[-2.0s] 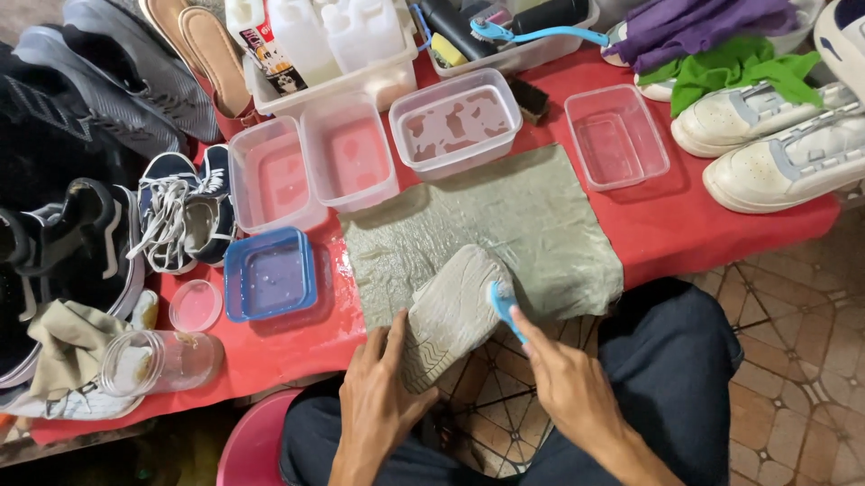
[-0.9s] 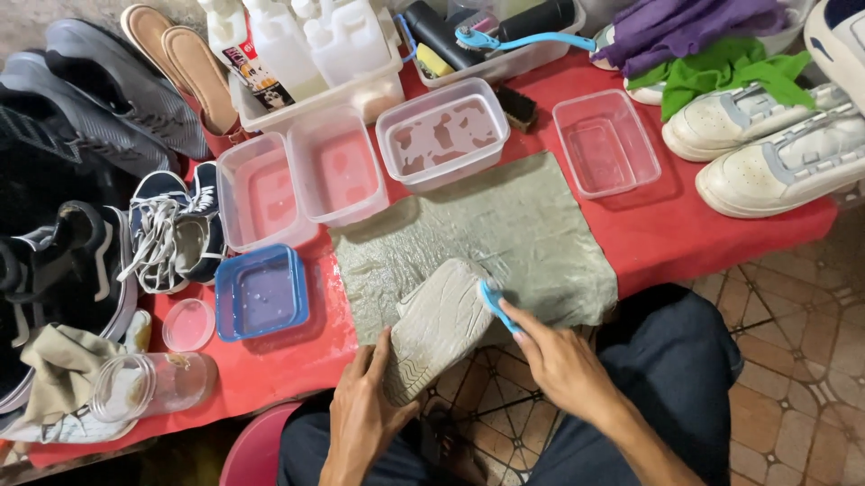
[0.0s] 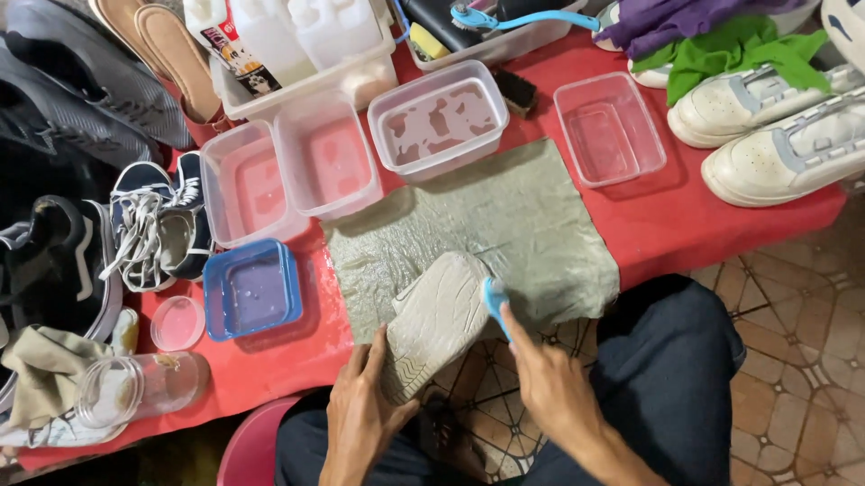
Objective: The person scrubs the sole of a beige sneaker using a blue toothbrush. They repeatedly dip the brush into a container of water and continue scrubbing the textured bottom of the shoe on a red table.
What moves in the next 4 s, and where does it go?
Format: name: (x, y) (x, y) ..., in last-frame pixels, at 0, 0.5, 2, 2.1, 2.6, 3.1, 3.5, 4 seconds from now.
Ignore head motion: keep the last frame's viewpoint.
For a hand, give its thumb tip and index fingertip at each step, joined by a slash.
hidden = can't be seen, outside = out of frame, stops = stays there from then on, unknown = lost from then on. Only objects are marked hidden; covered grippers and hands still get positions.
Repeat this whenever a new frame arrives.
beige sneaker: (432, 324) (437, 323) (440, 319) (440, 322) (439, 325) (439, 322) (439, 324) (446, 313)
blue toothbrush: (499, 308) (476, 321) (455, 299) (466, 288) (456, 265) (436, 271) (439, 288) (453, 351)
left hand: (419, 408)/(382, 325) (424, 406)/(383, 326) (428, 400)/(386, 324) (430, 399)/(387, 323) (434, 397)/(386, 322) stops
right hand: (514, 353)/(504, 305) (513, 364)/(484, 321) (488, 322)/(460, 292) (495, 305)/(470, 277) (512, 303)/(465, 259) (502, 297)/(448, 263) (504, 324)/(449, 284) (520, 401)/(463, 352)

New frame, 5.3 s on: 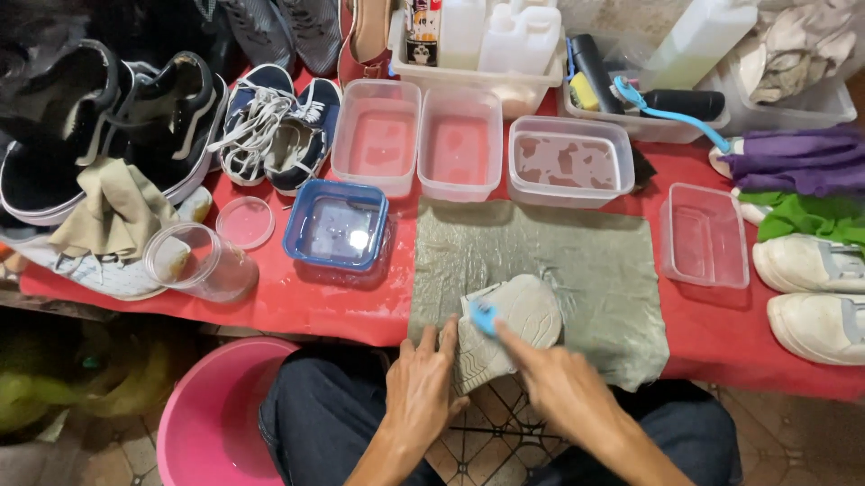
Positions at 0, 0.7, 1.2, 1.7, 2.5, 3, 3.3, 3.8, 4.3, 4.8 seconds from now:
beige sneaker: (506, 331) (503, 330) (497, 332) (495, 332) (498, 330) (492, 327) (524, 338) (511, 341) (477, 336) (490, 329)
blue toothbrush: (487, 321) (491, 351) (536, 354) (557, 306) (531, 382) (550, 365) (613, 360) (593, 329) (576, 159) (556, 174)
left hand: (466, 403)/(450, 314) (463, 404)/(450, 316) (462, 403)/(447, 315) (462, 401)/(444, 313) (472, 398)/(450, 311) (484, 380)/(460, 347) (500, 395)/(434, 305) (458, 370)/(434, 258) (467, 377)/(398, 293) (425, 317)/(416, 298)
right hand: (526, 365)/(491, 321) (519, 416)/(497, 355) (547, 397)/(546, 351) (563, 336)/(560, 300) (535, 420)/(536, 376) (514, 393)/(553, 356) (587, 377)/(611, 321) (577, 346)/(574, 297) (603, 184)/(589, 168) (593, 170)/(581, 178)

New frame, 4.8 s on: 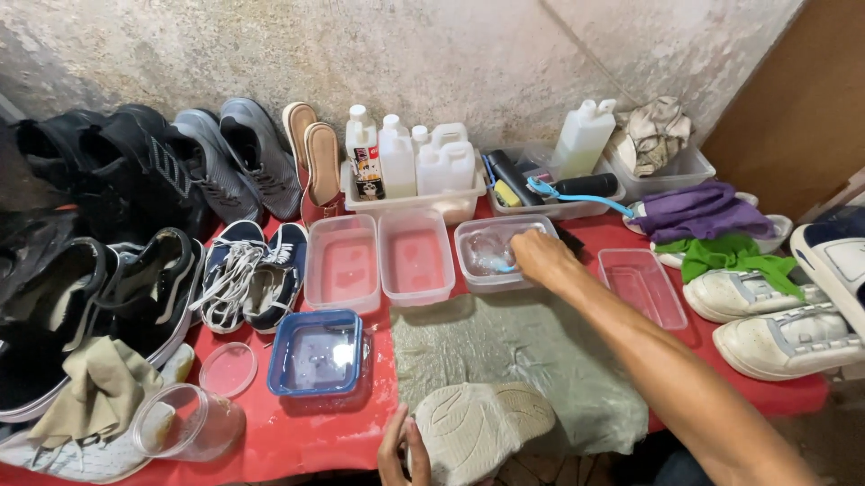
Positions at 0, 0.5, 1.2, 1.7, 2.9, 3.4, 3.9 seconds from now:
beige sneaker: (478, 427) (480, 417) (473, 429) (474, 436) (462, 420) (461, 423) (490, 428)
blue toothbrush: (504, 266) (516, 268) (452, 262) (419, 256) (632, 293) (622, 309) (587, 350)
left hand: (416, 429)/(403, 411) (466, 436)/(438, 396) (415, 439)/(417, 413) (414, 446)/(420, 431) (409, 424)/(400, 404) (406, 421)/(392, 409) (438, 431)/(434, 412)
right hand: (533, 258)/(526, 266) (546, 276)/(541, 282) (479, 275)/(476, 271) (455, 263)/(456, 270) (655, 323)/(640, 314) (651, 326)/(639, 332) (614, 376)/(597, 360)

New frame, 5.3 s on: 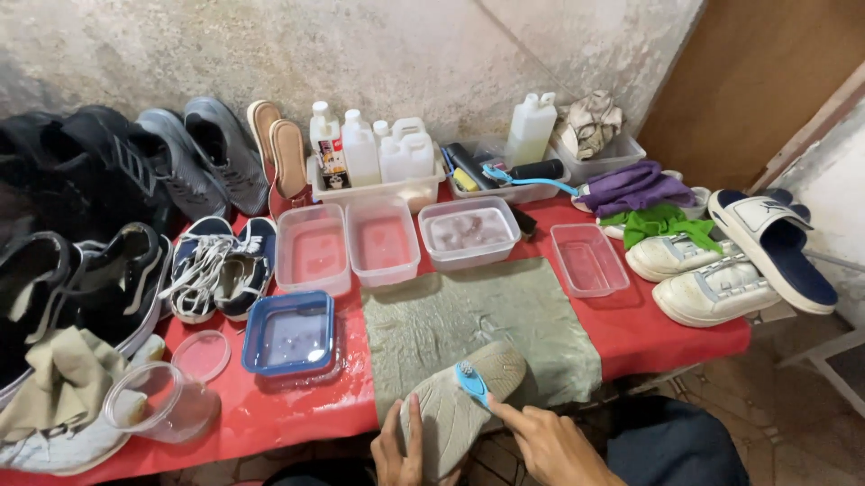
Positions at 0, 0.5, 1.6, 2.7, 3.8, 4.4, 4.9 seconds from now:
blue toothbrush: (476, 386) (495, 398) (479, 428) (487, 394) (471, 381) (481, 379) (470, 381)
left hand: (466, 455)/(412, 401) (471, 448)/(408, 401) (467, 445)/(394, 397) (459, 449)/(399, 393) (460, 441)/(411, 396) (459, 453)/(406, 399) (460, 445)/(414, 402)
right hand: (520, 431)/(489, 399) (548, 450)/(509, 406) (529, 485)/(493, 436) (527, 451)/(499, 410) (503, 423)/(481, 396) (517, 420)/(492, 390) (506, 420)/(482, 392)

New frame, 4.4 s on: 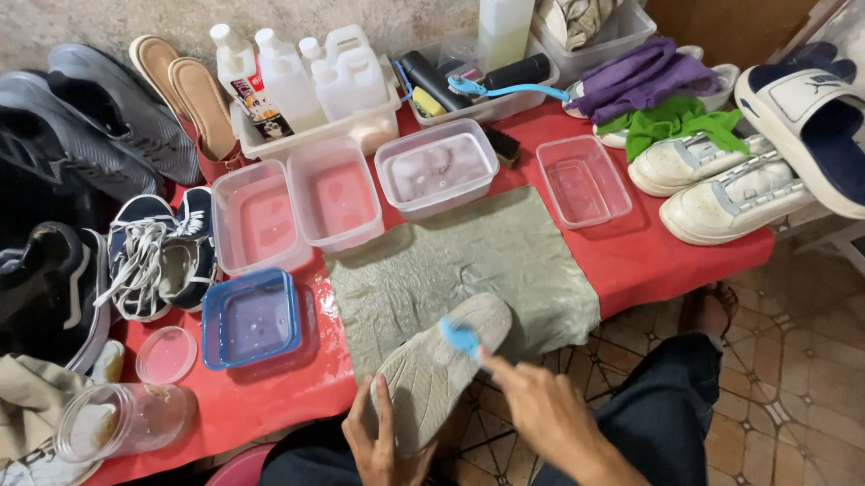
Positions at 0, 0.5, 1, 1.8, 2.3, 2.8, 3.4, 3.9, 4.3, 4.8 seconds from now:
beige sneaker: (435, 373) (437, 373) (436, 367) (435, 370) (433, 364) (431, 363) (426, 357) (423, 342) (427, 336) (429, 325)
blue toothbrush: (465, 340) (452, 345) (439, 365) (478, 352) (501, 331) (504, 320) (525, 339) (514, 321) stops
left hand: (443, 427)/(379, 382) (443, 420)/(388, 385) (438, 420)/(376, 378) (441, 430)/(368, 376) (441, 415)/(362, 371) (440, 420)/(367, 375) (429, 413)/(354, 366) (404, 404)/(346, 325) (422, 393)/(373, 300) (427, 372)/(367, 285)
right hand: (506, 380)/(478, 349) (492, 385)/(466, 355) (496, 419)/(455, 378) (528, 409)/(491, 364) (523, 378)/(510, 340) (529, 355)/(513, 333) (551, 367)/(528, 347) (530, 348)/(512, 309) (516, 337)/(499, 303) (519, 336)/(506, 291)

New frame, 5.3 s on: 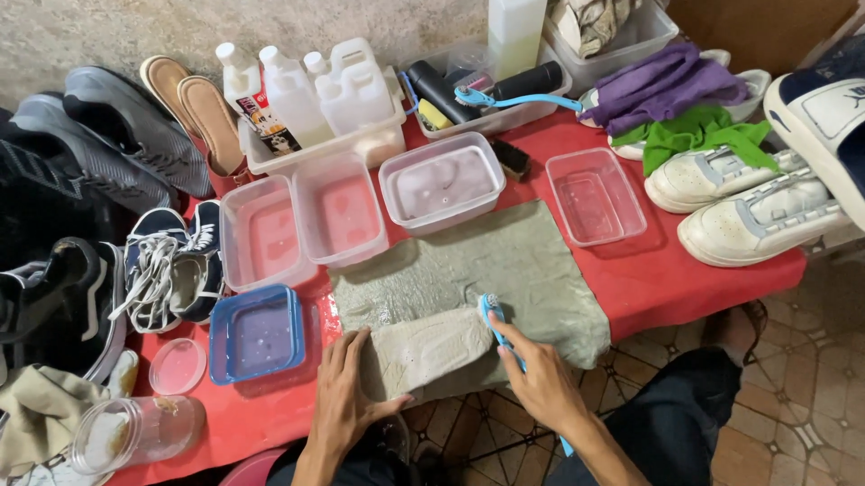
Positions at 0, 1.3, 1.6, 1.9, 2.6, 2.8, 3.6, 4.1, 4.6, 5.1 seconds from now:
blue toothbrush: (501, 335) (488, 337) (493, 356) (493, 350) (474, 333) (481, 318) (438, 331) (402, 347) (429, 365) (452, 371)
right hand: (502, 348)/(489, 312) (498, 367)/(483, 326) (506, 398)/(487, 353) (500, 380)/(486, 336) (484, 376)/(470, 332) (493, 361)/(479, 315) (447, 364)/(433, 328) (419, 376)/(402, 338) (447, 401)/(425, 356) (466, 410)/(452, 366)

